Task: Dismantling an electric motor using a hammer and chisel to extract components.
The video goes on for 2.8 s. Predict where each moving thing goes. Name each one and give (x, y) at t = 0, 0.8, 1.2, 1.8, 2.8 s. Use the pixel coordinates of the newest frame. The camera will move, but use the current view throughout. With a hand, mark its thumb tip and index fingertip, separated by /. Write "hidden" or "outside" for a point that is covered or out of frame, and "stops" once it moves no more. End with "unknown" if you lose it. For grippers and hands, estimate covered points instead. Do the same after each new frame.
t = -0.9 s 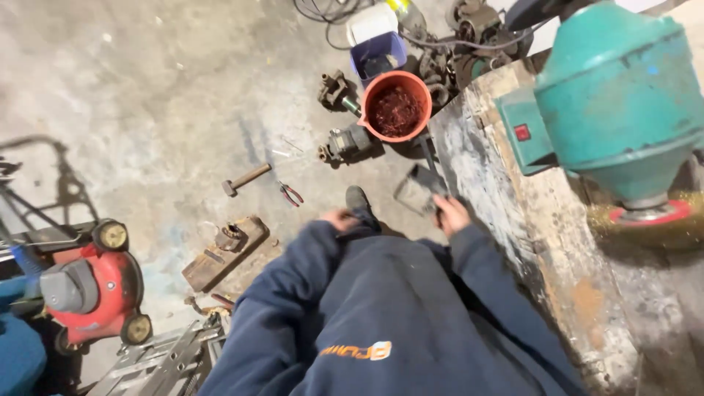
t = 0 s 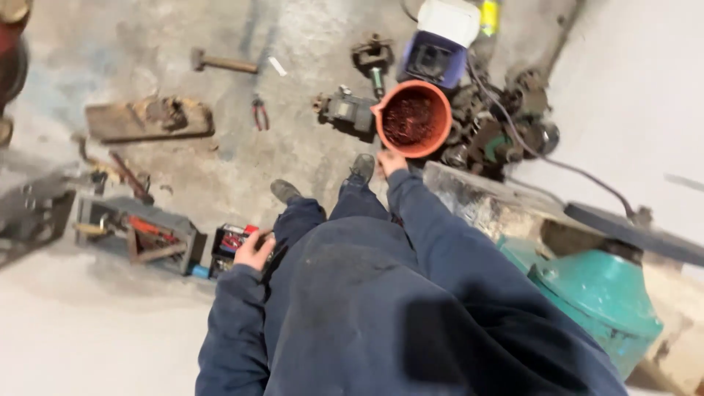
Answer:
motor stator with copper windings: (165, 112) (165, 112) (165, 112) (165, 112) (173, 126)
left hand: (273, 241)/(270, 230) (210, 281)/(223, 280) (185, 292)/(197, 286) (152, 180)/(156, 178) (165, 129)/(175, 129)
right hand: (379, 150)/(381, 153) (321, 207)/(346, 208) (244, 235)/(270, 237) (186, 105)/(182, 96) (169, 123)/(181, 122)

